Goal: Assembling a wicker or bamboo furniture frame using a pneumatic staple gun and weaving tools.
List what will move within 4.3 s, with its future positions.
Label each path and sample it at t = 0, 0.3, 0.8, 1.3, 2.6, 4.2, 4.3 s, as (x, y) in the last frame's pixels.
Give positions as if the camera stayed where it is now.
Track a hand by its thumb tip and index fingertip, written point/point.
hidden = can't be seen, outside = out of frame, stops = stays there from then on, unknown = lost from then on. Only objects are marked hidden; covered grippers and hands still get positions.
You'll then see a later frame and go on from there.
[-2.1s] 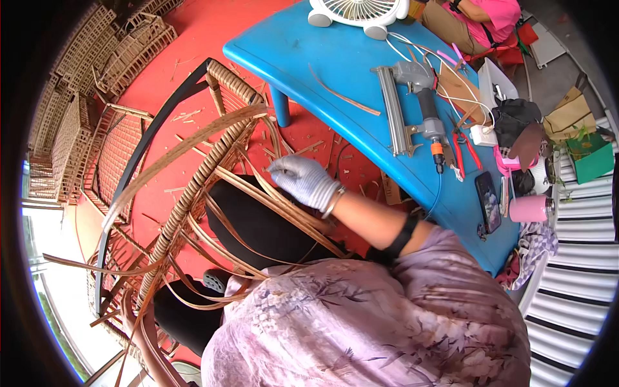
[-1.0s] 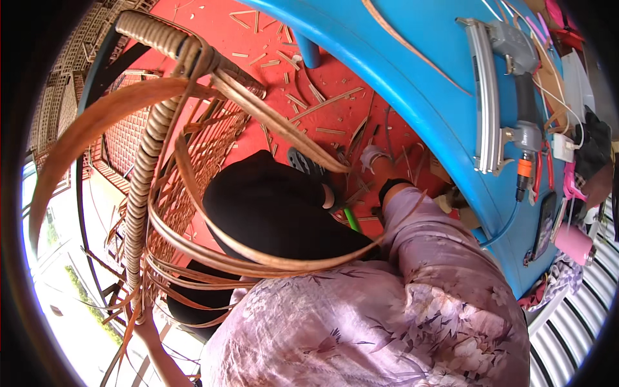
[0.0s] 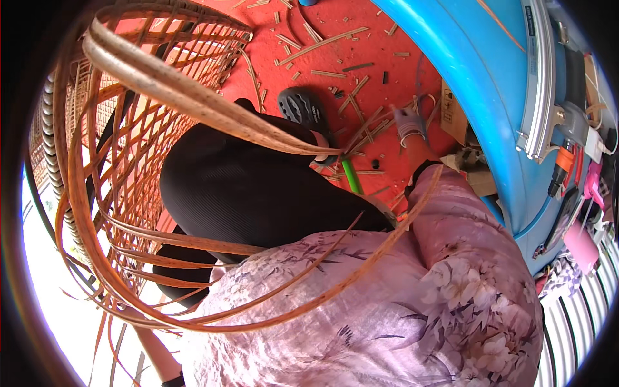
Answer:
woven wicker frame with black metal bar: (126, 145) (127, 151) (125, 166) (125, 166) (136, 145) (131, 328) (134, 353)
loose wicker strip: hidden hidden hidden (362, 113) hidden (501, 71) hidden
left hand: (115, 289)/(112, 282) (114, 291)/(113, 281) (118, 297)/(116, 287) (116, 291)/(113, 283) (115, 290)/(111, 285) (160, 310)/(130, 312) (149, 325)/(126, 332)
right hand: (399, 113)/(399, 115) (390, 116)/(386, 112) (399, 111)/(400, 113) (392, 65)/(380, 63) (376, 132)/(377, 129) (442, 23)/(399, 73) unknown

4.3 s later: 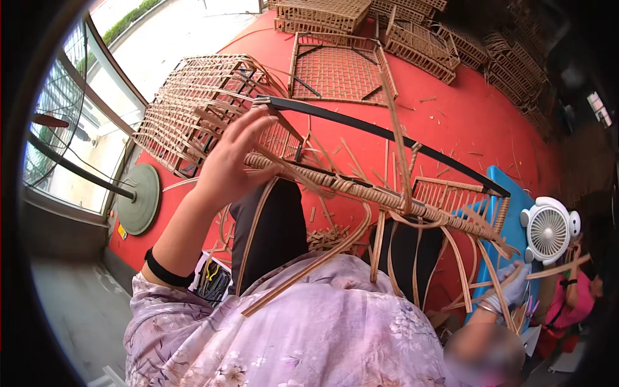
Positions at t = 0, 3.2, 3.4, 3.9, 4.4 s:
woven wicker frame with black metal bar: (372, 179) (407, 173) (407, 173) (371, 165) (370, 183)
loose wicker strip: (537, 275) hidden (542, 305) (502, 224) (483, 245)
right hand: (530, 264)/(517, 264) (554, 317)/(552, 289) (552, 286)/(542, 252) (464, 216)/(466, 216) (450, 223)/(451, 226)

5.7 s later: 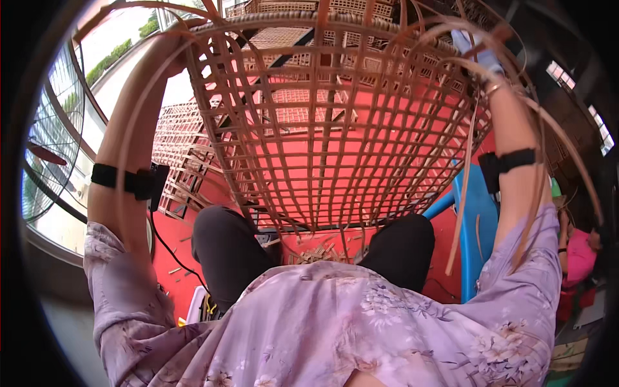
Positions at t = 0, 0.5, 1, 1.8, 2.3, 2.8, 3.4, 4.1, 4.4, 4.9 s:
woven wicker frame with black metal bar: (329, 126) (342, 147) (358, 202) (359, 209) stops
loose wicker strip: (493, 48) (495, 115) (439, 194) (475, 213) (423, 135) (264, 130) (305, 199) (266, 252) (253, 271) (235, 297)
left hand: (201, 38)/(211, 27) (213, 105)/(226, 112) (262, 197)/(266, 203) (262, 213)/(263, 205) (254, 218)/(252, 198) (287, 242)/(291, 232) (316, 230)/(317, 231) (236, 215)/(243, 203) (233, 248)/(241, 224) (264, 268)/(272, 254)
right hand: (452, 44)/(453, 41) (459, 105)/(465, 110) (425, 201)/(428, 202) (460, 191)/(456, 197) (432, 136)/(397, 161) (270, 200)/(273, 186) (346, 256)/(354, 216) (509, 232)/(508, 239) (497, 241)/(505, 238) (522, 185)/(523, 175)

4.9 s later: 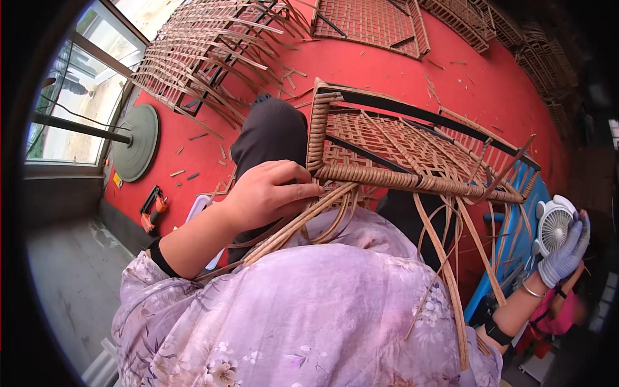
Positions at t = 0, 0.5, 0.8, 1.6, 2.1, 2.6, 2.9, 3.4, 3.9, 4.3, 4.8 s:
loose wicker strip: (261, 242) (314, 120) (317, 111) hidden hidden hidden hidden (284, 102) (303, 121) (374, 142) (385, 150)
grey pneumatic staple gun: (535, 294) (535, 294) (535, 294) (535, 294) (524, 295) (527, 267) (520, 262) stops
red-handled cutters: (495, 332) (495, 332) (495, 332) (495, 332) (495, 332) (495, 332) (495, 332) (483, 328) (495, 332) (547, 310) (424, 188)
left hand: (305, 205)/(323, 191) (312, 157)/(320, 156) (309, 134)/(326, 139) (245, 93)/(273, 89) (256, 88)/(283, 84) (260, 95)/(289, 94) (261, 89)/(291, 92) (266, 118)/(298, 125) (284, 121)/(318, 132) (354, 154)/(376, 169) (363, 171)/(386, 176)
right hand: (578, 224)/(581, 214) (390, 209)/(384, 180) (392, 227)/(383, 202) (504, 312)/(501, 317) (500, 294)/(495, 305) (516, 276)/(507, 289) (485, 325)/(486, 334) (472, 327)/(476, 334) (482, 330)/(487, 338) (535, 296)/(534, 296) (391, 241)/(402, 198)

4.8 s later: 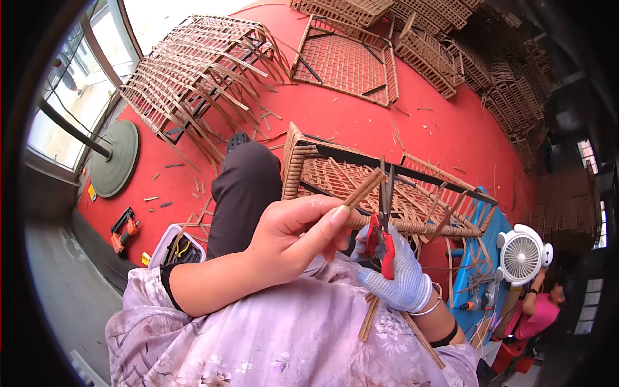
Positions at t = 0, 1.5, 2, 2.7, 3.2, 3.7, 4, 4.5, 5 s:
woven wicker frame with black metal bar: (387, 189) (387, 189) (387, 189) (377, 196) (375, 194) (361, 196) (360, 197) (359, 200) (356, 203)
loose wicker strip: (353, 198) (261, 206) (270, 209) (284, 214) (274, 216) (264, 201) (262, 187) stops
red-handled cutters: (383, 227) (503, 285) (454, 356) (455, 352) hidden hidden hidden hidden hidden
metal weaving awl: (463, 338) (463, 338) (463, 338) (481, 303) (512, 190) (346, 109) (355, 110) (350, 108) (335, 109)
left hand: (335, 215)/(353, 219) (253, 173)/(267, 141) (275, 178)/(298, 147) (282, 190)/(298, 169) (278, 187)/(288, 169) (272, 174)/(279, 155) (272, 166)/(277, 147) stops
right hand: (356, 273)/(366, 237) (508, 278)/(503, 278) (456, 347)/(458, 360) (493, 337)/(487, 338) (541, 246)/(518, 152) (420, 62)/(397, 105) (437, 48)/(404, 83) (388, 19)/(401, 64) (380, 28)/(379, 68)

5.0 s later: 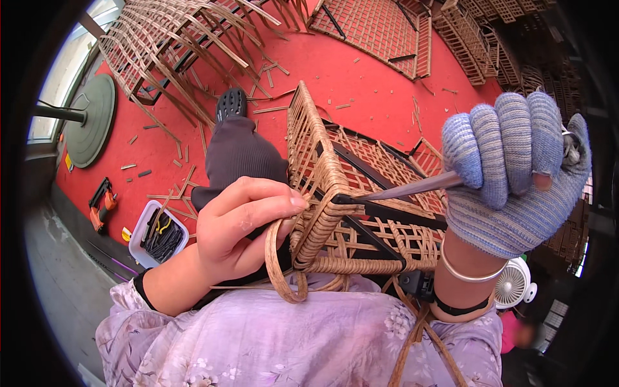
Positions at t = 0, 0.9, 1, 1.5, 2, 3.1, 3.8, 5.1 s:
woven wicker frame with black metal bar: (368, 203) (372, 196) (371, 195) (374, 189) (383, 193) (382, 192) (385, 193) (386, 196)
loose wicker strip: (275, 269) (287, 278) (287, 279) (278, 281) (287, 279) (306, 261) (325, 265) (329, 263)
metal weaving awl: (430, 185) (420, 207) (423, 199) (372, 224) (406, 237) (403, 223) (389, 247) (398, 240)
left hand: (290, 224)/(301, 204) (299, 230)/(312, 215) (300, 232)/(313, 219) (295, 232)/(304, 221) (301, 229)/(314, 219) (310, 226)/(314, 203) (322, 245)/(322, 211) (324, 244)/(324, 206)
right hand: (579, 108)/(550, 194) (565, 189)/(529, 247) (554, 160)/(537, 219) (424, 367)/(392, 342) (564, 326)/(505, 335) (581, 247)/(513, 312) (495, 367)/(456, 358) (455, 371)/(432, 347)

